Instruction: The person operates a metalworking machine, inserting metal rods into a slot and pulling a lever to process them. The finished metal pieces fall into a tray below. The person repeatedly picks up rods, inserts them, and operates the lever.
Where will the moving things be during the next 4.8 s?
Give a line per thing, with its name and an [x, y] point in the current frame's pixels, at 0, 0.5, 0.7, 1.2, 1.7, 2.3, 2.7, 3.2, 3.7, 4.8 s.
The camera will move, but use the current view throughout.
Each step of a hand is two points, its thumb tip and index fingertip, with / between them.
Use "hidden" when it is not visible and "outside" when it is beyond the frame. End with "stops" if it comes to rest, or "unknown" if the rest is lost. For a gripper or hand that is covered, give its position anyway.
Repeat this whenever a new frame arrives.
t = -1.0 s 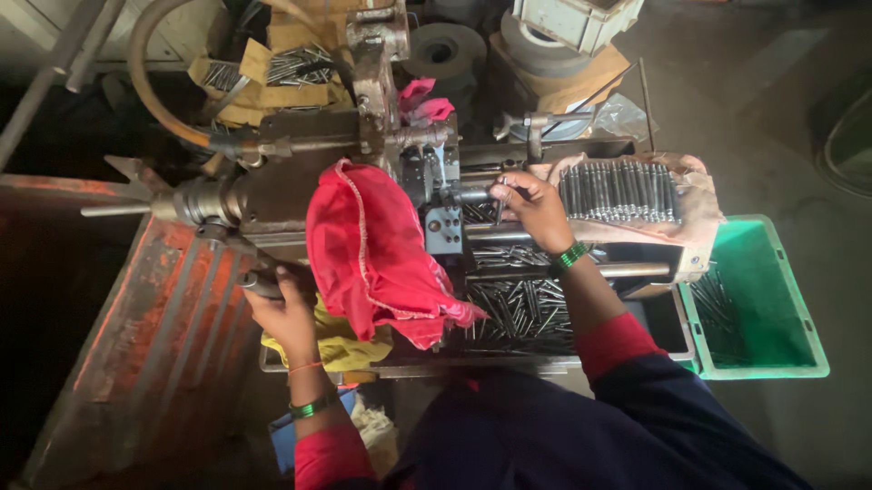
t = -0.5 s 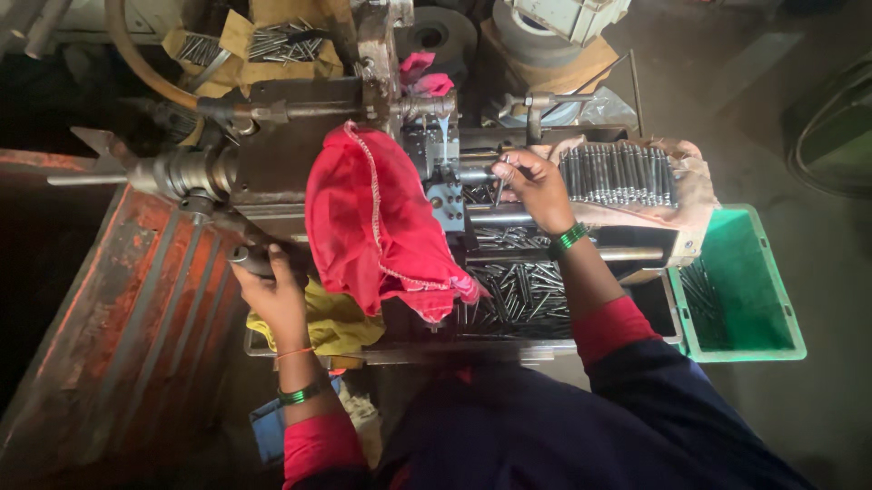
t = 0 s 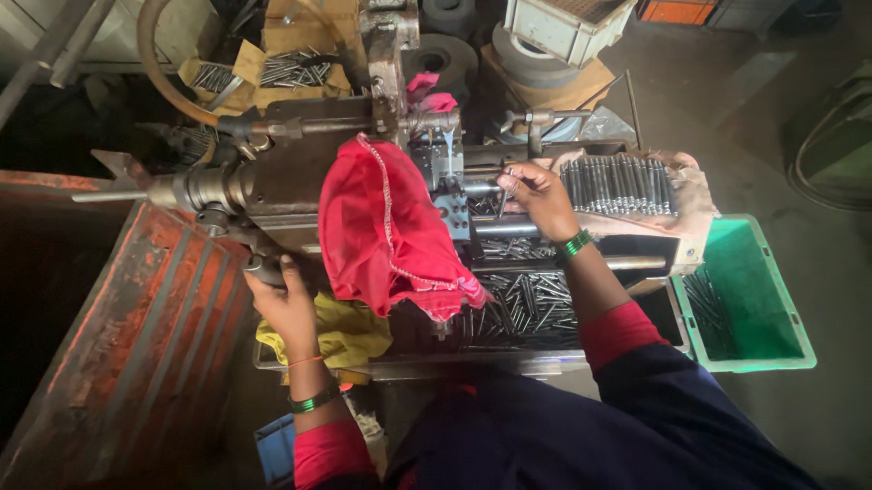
thin steel rod: [504, 195] [502, 197] [504, 197] [504, 198] [506, 198] [502, 197] [478, 187] [449, 168] [444, 162] hidden
left hand: [286, 258]/[265, 253] [285, 261]/[265, 254] [285, 260]/[264, 254] [285, 261]/[265, 255] [286, 260]/[262, 254] [285, 259]/[265, 254] [286, 255]/[267, 252] [285, 248]/[266, 245] [284, 239]/[264, 237] [284, 246]/[270, 248]
right hand: [503, 179]/[501, 174] [501, 180]/[499, 175] [501, 181]/[499, 176] [502, 181]/[500, 177] [502, 182]/[501, 179] [502, 181]/[499, 178] [474, 180]/[474, 183] [450, 167]/[449, 175] [440, 163]/[448, 168] [509, 140]/[497, 140]

